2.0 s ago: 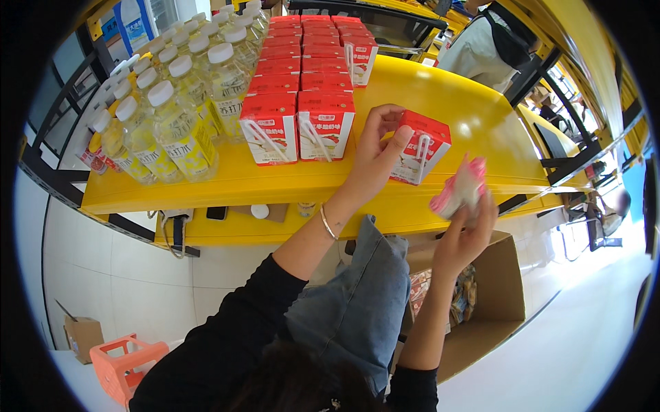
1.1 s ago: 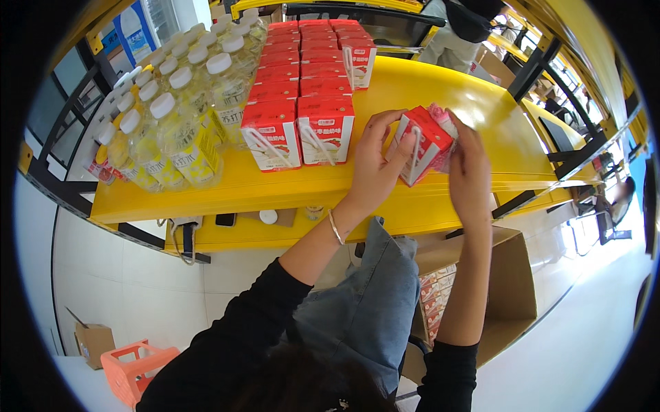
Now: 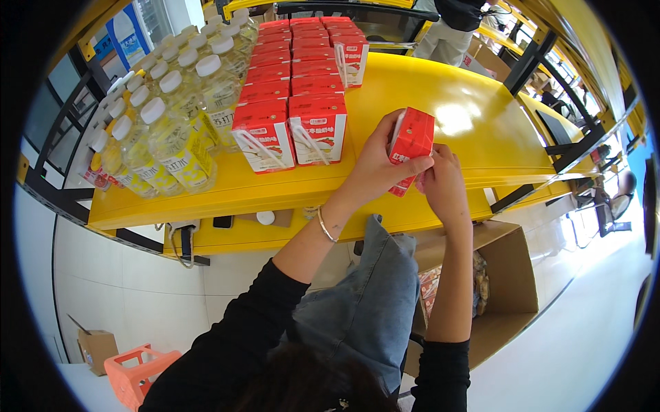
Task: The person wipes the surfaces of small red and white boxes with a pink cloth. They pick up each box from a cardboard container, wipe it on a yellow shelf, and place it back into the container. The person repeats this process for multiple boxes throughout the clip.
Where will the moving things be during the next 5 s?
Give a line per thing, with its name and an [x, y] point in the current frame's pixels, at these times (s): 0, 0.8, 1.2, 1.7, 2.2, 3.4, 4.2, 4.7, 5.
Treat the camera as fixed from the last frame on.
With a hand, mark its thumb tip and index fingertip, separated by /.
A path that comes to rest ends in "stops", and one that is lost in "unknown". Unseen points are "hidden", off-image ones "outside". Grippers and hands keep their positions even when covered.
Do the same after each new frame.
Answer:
pink and white cloth: [420, 184] [385, 217] [390, 226] [445, 224] [478, 130] [452, 158] [429, 138] hidden hidden
red and white drink carton: [410, 145] [397, 154] [398, 157] [404, 149] [420, 140] [424, 129] [413, 106] [352, 67] [353, 66]
left hand: [429, 157]/[409, 112] [391, 116]/[411, 123] [385, 113]/[416, 129] [411, 149]/[411, 118] [442, 172]/[406, 118] [429, 171]/[400, 122] [422, 145]/[415, 103] [386, 96]/[374, 70] [384, 93]/[374, 64]
right hand: [426, 167]/[422, 157] [385, 216]/[378, 221] [400, 209]/[372, 200] [444, 225]/[441, 212] [493, 147]/[493, 110] [442, 146]/[451, 117] [416, 145]/[424, 115] [371, 105]/[372, 82] [375, 99]/[374, 75]

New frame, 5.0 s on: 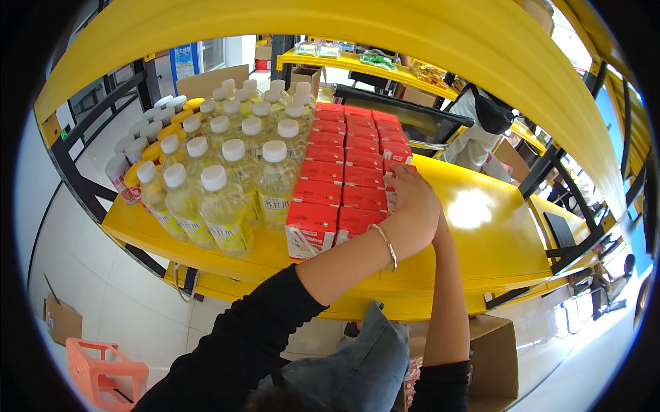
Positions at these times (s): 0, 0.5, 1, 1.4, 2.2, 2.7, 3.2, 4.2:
pink and white cloth: hidden hidden hidden [498, 346] [364, 375] [359, 376] [354, 376] hidden
left hand: [415, 203]/[412, 173] [409, 209]/[412, 171] [409, 206]/[410, 166] [462, 281]/[496, 258] [424, 356]/[429, 344] stops
right hand: [404, 202]/[407, 178] [401, 197]/[407, 173] [411, 202]/[415, 185] [498, 342]/[500, 325] [366, 369]/[366, 369] [357, 366]/[356, 365] [359, 366]/[355, 367] [359, 367]/[354, 374]

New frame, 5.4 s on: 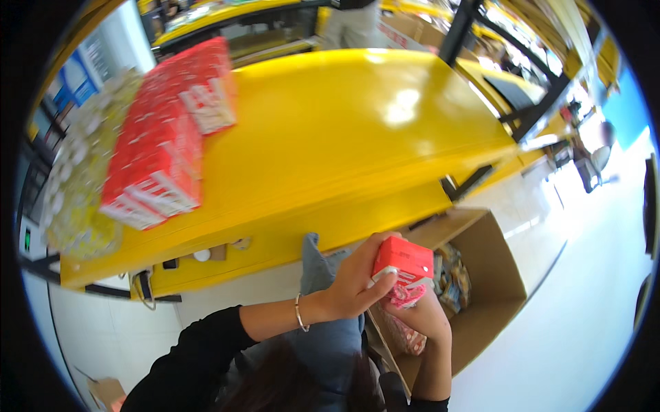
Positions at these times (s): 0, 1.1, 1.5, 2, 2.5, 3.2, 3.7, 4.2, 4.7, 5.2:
pink and white cloth: [406, 296] [346, 175] [211, 169] [257, 142] [309, 163] [311, 195] [306, 197] [262, 193] [306, 218] [305, 182]
red and white drink carton: [403, 265] [265, 162] [261, 166] [257, 170] [263, 163] stops
left hand: [396, 275]/[394, 233] [255, 161]/[252, 128] [273, 184]/[254, 141] [262, 170]/[254, 134] [255, 164]/[256, 131] [250, 158]/[253, 127] [251, 158]/[258, 131] [241, 158]/[254, 128] [248, 161]/[252, 124] [253, 162]/[246, 118]
right hand: [381, 301]/[383, 278] [332, 148]/[378, 97] [216, 173]/[216, 124] [251, 138]/[262, 122] [317, 152]/[317, 123] [305, 194]/[313, 169] [315, 214]/[305, 194] [264, 217]/[250, 207] [319, 226]/[312, 204] [299, 202]/[308, 175]

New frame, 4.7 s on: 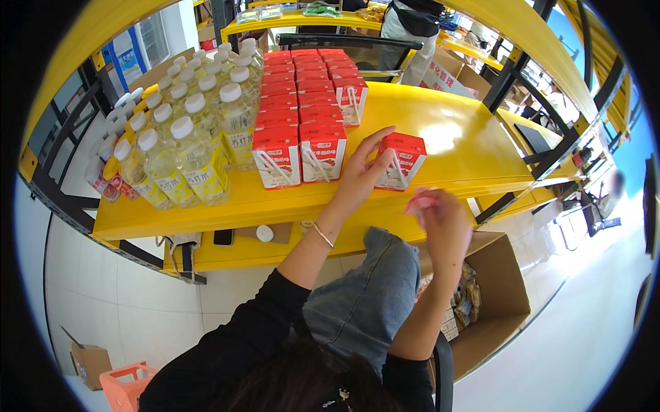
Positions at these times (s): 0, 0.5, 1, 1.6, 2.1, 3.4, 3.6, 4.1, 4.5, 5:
pink and white cloth: [419, 202] [415, 179] [426, 139] [422, 174] [404, 187] [384, 225] [444, 209] [407, 174] [424, 161] [408, 148]
red and white drink carton: [399, 162] [399, 160] [398, 156] [393, 159] [397, 165] [386, 174] [395, 170] [387, 150] [395, 150] [379, 140]
left hand: [393, 154]/[393, 130] [393, 156]/[386, 124] [400, 163]/[382, 128] [410, 171]/[387, 129] [409, 173]/[396, 135] [402, 188]/[384, 148] [415, 192]/[387, 148] [404, 173]/[370, 138] [398, 171]/[375, 150] [392, 171]/[386, 157]
right hand: [427, 208]/[424, 193] [408, 192]/[418, 174] [433, 156]/[434, 133] [430, 186]/[426, 162] [408, 169]/[401, 149] [388, 222]/[382, 209] [450, 215]/[451, 200] [389, 172]/[418, 152] [413, 156]/[417, 136] [399, 140]/[402, 121]

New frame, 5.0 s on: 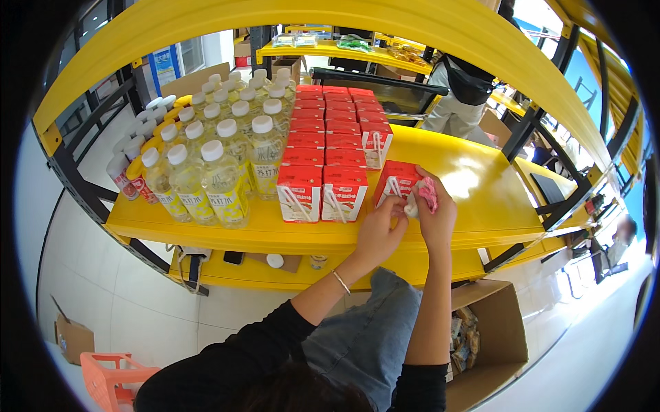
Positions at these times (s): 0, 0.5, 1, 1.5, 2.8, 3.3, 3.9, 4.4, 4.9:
pink and white cloth: [423, 197] [400, 167] [396, 163] [395, 162] [475, 358] [440, 388] [408, 408] hidden hidden
red and white drink carton: [396, 187] [380, 158] [376, 151] [377, 150] [376, 160] stops
left hand: [405, 217]/[401, 203] [393, 184]/[387, 173] [390, 175]/[384, 167] [390, 174]/[384, 166] [414, 223]/[418, 213] [406, 215]/[407, 211] [462, 316]/[466, 314] [431, 374]/[430, 373] [440, 377]/[435, 379]
right hand: [415, 188]/[420, 170] [394, 164]/[399, 147] [389, 157]/[395, 139] [390, 158]/[394, 141] [485, 346]/[481, 346] [438, 379]/[441, 378] [411, 400]/[410, 402] [405, 399]/[428, 395] [411, 395]/[428, 392]

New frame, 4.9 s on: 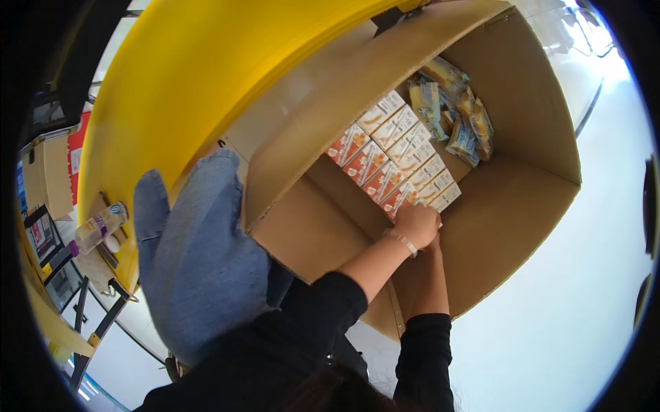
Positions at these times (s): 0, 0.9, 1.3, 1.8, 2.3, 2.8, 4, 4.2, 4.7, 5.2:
pink and white cloth: hidden [389, 255] [390, 243] [366, 393] hidden hidden hidden hidden hidden hidden
white and orange drink carton: [416, 233] [393, 240] [390, 228] [393, 279] hidden hidden hidden hidden hidden hidden
left hand: [430, 225]/[423, 226] [383, 231]/[392, 238] [371, 212]/[375, 222] [206, 347]/[183, 189] unknown
right hand: [414, 224]/[438, 209] [393, 238]/[392, 238] [387, 228]/[404, 226] [282, 361]/outside unknown

